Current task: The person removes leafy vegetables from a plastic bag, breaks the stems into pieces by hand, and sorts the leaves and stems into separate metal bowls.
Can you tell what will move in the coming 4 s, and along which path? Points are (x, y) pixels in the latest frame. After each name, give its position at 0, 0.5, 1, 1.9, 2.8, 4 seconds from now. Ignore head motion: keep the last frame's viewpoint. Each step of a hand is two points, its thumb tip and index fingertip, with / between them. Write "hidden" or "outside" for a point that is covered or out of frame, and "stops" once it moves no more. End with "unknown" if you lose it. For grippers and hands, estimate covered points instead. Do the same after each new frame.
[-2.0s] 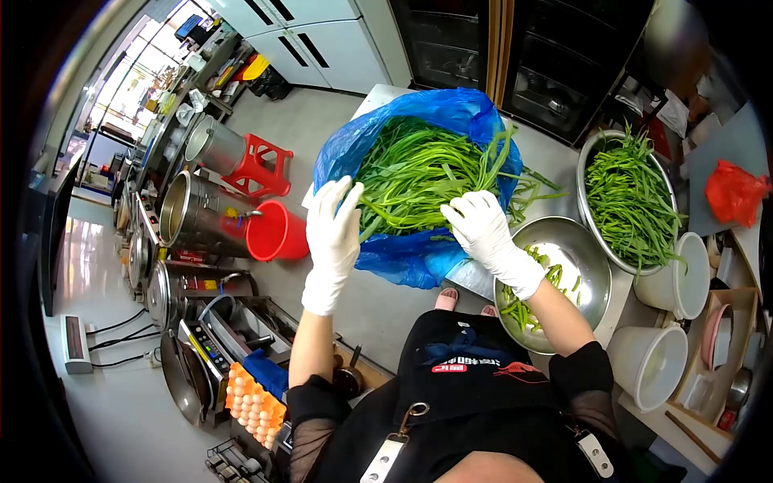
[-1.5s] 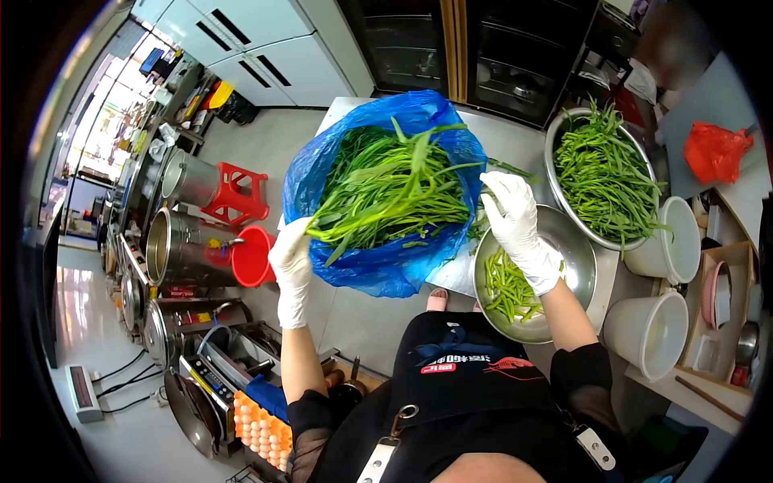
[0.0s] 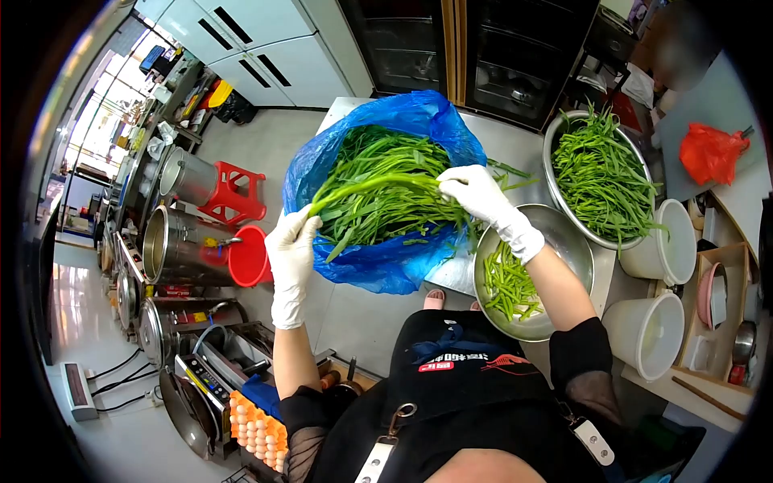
bunch of green leafy tops: hidden (458, 165) (434, 204) (414, 155) (540, 274) (542, 261)
leafy green stalk: (374, 181) (379, 199) (391, 205) (398, 211) (525, 237) hidden
left hand: (316, 221)/(312, 206) (335, 223)/(333, 212) (363, 227)/(371, 226) (389, 229)/(386, 222) (506, 244)/(515, 245) (359, 136)/(357, 134)
right hand: (443, 186)/(441, 193) (441, 162)/(438, 159) (420, 207)/(418, 199) (413, 203)/(407, 193) (546, 214)/(544, 203) (544, 209)/(539, 211)

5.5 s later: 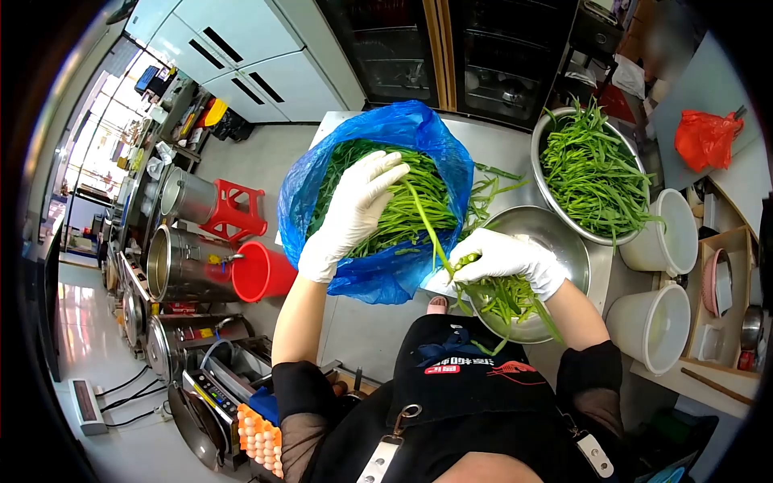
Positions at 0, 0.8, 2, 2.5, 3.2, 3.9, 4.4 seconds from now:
bunch of green leafy tops: (501, 293) (516, 291) (522, 297) (524, 294) (496, 294) (517, 219) (482, 234)
leafy green stalk: (430, 229) (509, 214) (504, 226) (490, 232) (458, 211) (438, 224) (461, 235)
left hand: (387, 194)/(408, 170) (437, 167)/(442, 160) (436, 197)/(448, 184) (450, 191)/(456, 188) (399, 192)/(412, 184) (423, 229)/(428, 223) (449, 230)/(463, 233)
right hand: (456, 282)/(449, 281) (529, 258)/(515, 266) (515, 264)/(506, 271) (505, 262)/(493, 266) (477, 251)/(465, 257) (458, 221)/(455, 213) (473, 241)/(469, 229)

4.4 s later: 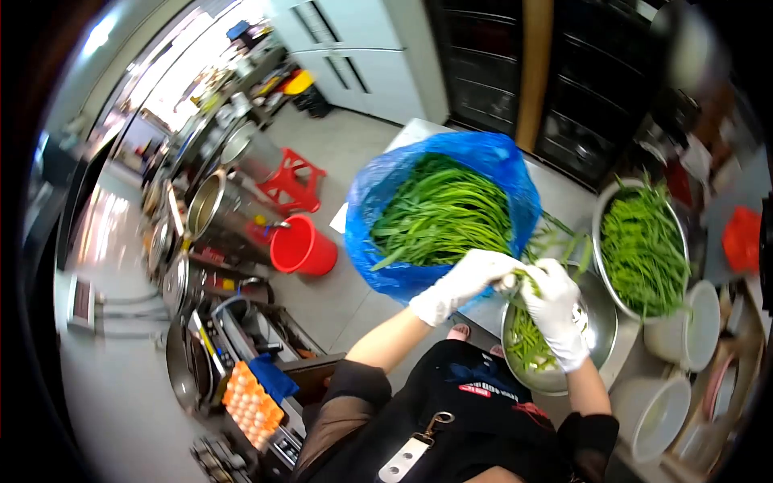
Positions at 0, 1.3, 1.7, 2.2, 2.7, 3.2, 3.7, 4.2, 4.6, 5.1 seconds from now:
bunch of green leafy tops: (537, 278) (618, 316) (603, 304) (552, 314) (567, 292) (553, 301) (572, 294) (549, 298) (548, 288) (549, 310)
leafy green stalk: hidden hidden (465, 186) (462, 160) (488, 217) (500, 242) (490, 239) (511, 249) (502, 250) (477, 218)
left hand: (511, 266)/(521, 272) (469, 220)/(469, 221) (447, 203)/(446, 200) (459, 193)/(464, 184) (478, 240)/(484, 233) (478, 265)/(483, 260) (479, 255)/(484, 251) (496, 271)/(500, 265) (488, 270)/(491, 266) (473, 231)/(478, 229)
right hand: (528, 282)/(528, 270) (647, 290)/(644, 289) (629, 275)/(624, 274) (552, 265)/(547, 263) (556, 221)/(553, 215) (547, 231)/(546, 226) (565, 228)/(565, 228) (547, 230)/(545, 236) (543, 236)/(546, 229) (540, 253)/(533, 251)

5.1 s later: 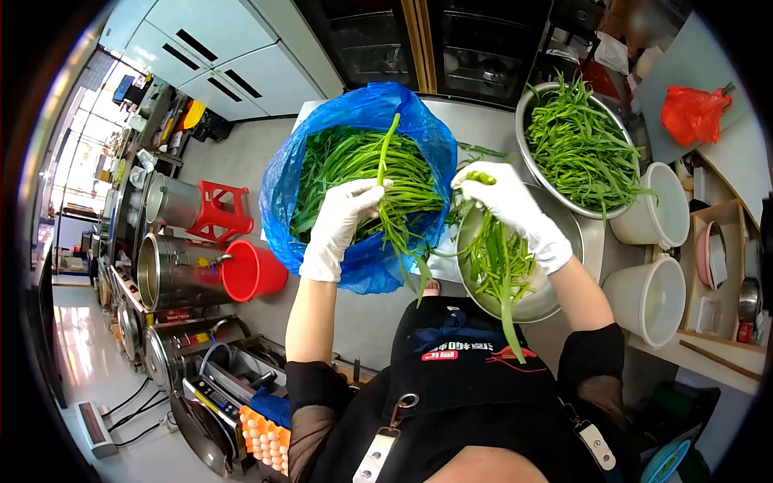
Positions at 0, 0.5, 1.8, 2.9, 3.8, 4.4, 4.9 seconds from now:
bunch of green leafy tops: (495, 242) (481, 259) (493, 236) (601, 232) (519, 252) (486, 254) (471, 255)
leafy green stalk: (382, 175) (410, 181) (427, 202) hidden hidden hidden hidden
leafy green stalk: hidden hidden hidden hidden (367, 160) (281, 138) (279, 139)
left hand: (382, 191)/(389, 186) (409, 196)/(409, 194) (392, 211)/(399, 198) (476, 251)/(478, 232) (357, 169)/(361, 155) (272, 134)/(270, 111) (273, 131)/(273, 111)
right hand: (462, 186)/(454, 186) (431, 210)/(435, 208) (483, 183)/(478, 187) (628, 199)/(624, 195) (534, 189)/(522, 188) (457, 199)/(455, 202) (430, 206)/(429, 210)

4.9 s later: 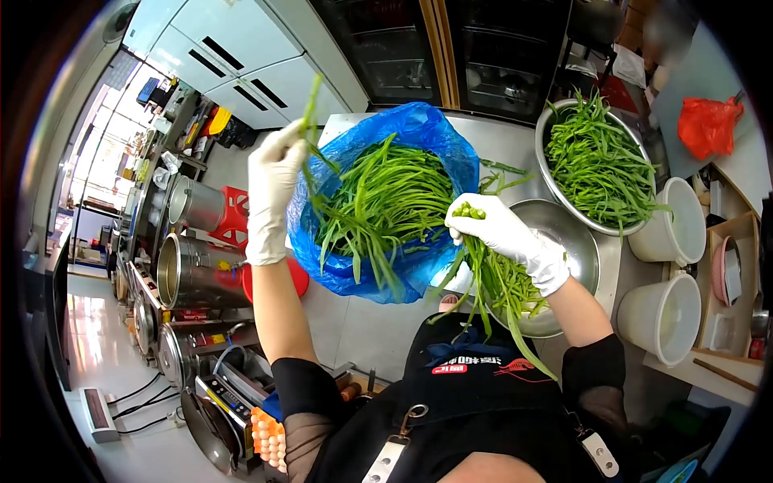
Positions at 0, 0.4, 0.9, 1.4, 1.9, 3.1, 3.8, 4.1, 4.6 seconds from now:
bunch of green leafy tops: (489, 268) (495, 273) (510, 242) (459, 243) (465, 252) (545, 218) (494, 224) (466, 205) (466, 194)
leafy green stalk: (309, 151) (253, 163) (315, 176) (418, 203) (430, 236) hidden hidden hidden hidden
leafy green stalk: hidden hidden hidden hidden hidden (383, 180) (385, 188) (383, 194) (384, 201)
left hand: (304, 143)/(304, 124) (243, 138)/(245, 119) (299, 159)/(297, 136) (420, 216)/(415, 195) (396, 188)/(393, 186) (326, 177)/(344, 160) (336, 198)/(345, 186) (353, 204)/(359, 192) (356, 213)/(369, 198)
right hand: (451, 221)/(451, 224) (462, 230)/(461, 234) (490, 186)/(487, 189) (424, 181)/(421, 185) (419, 195)/(420, 199) (556, 160)/(550, 166) (453, 183)/(454, 177) (405, 199)/(407, 190) (416, 205)/(414, 204)

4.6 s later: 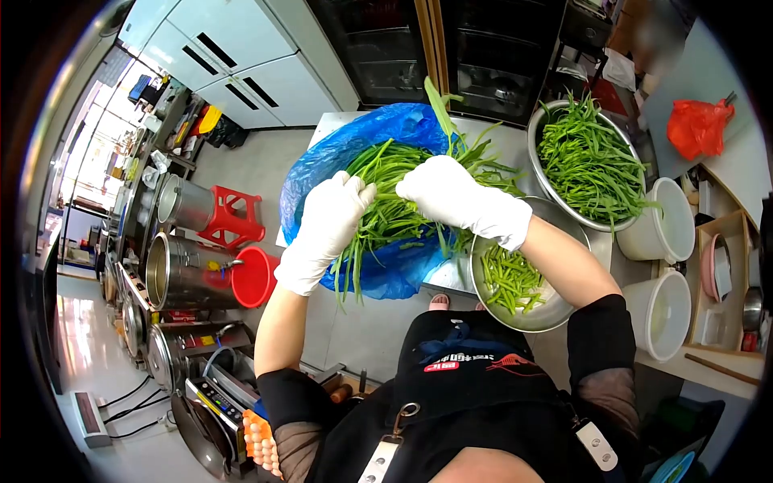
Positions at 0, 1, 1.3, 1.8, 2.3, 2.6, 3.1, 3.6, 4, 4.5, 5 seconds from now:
bunch of green leafy tops: (465, 187) (498, 246) (494, 252) (495, 255) (496, 216) (493, 250) (568, 212) (582, 234) (535, 245) (506, 267) (496, 273)
leafy green stalk: (384, 193) (387, 186) (391, 182) (394, 188) (400, 200) (412, 193) (479, 218) hidden hidden hidden hidden
left hand: (356, 205)/(370, 190) (321, 196)/(330, 183) (326, 195)/(337, 180) (334, 198)/(344, 183) (344, 210)/(350, 199) (388, 198)/(392, 189) (465, 232)/(466, 223) (349, 180)/(347, 183) (352, 188)/(353, 190) (358, 169)/(358, 166) (358, 164)/(356, 162)
right hand: (416, 197)/(414, 197) (446, 206)/(444, 210) (447, 198)/(447, 206) (449, 210)/(448, 212) (489, 164)/(484, 166) (434, 198)/(435, 195) (575, 166)/(570, 162) (604, 184)/(598, 182) (538, 186)/(527, 177) (490, 211)/(480, 209) (464, 221)/(459, 224)

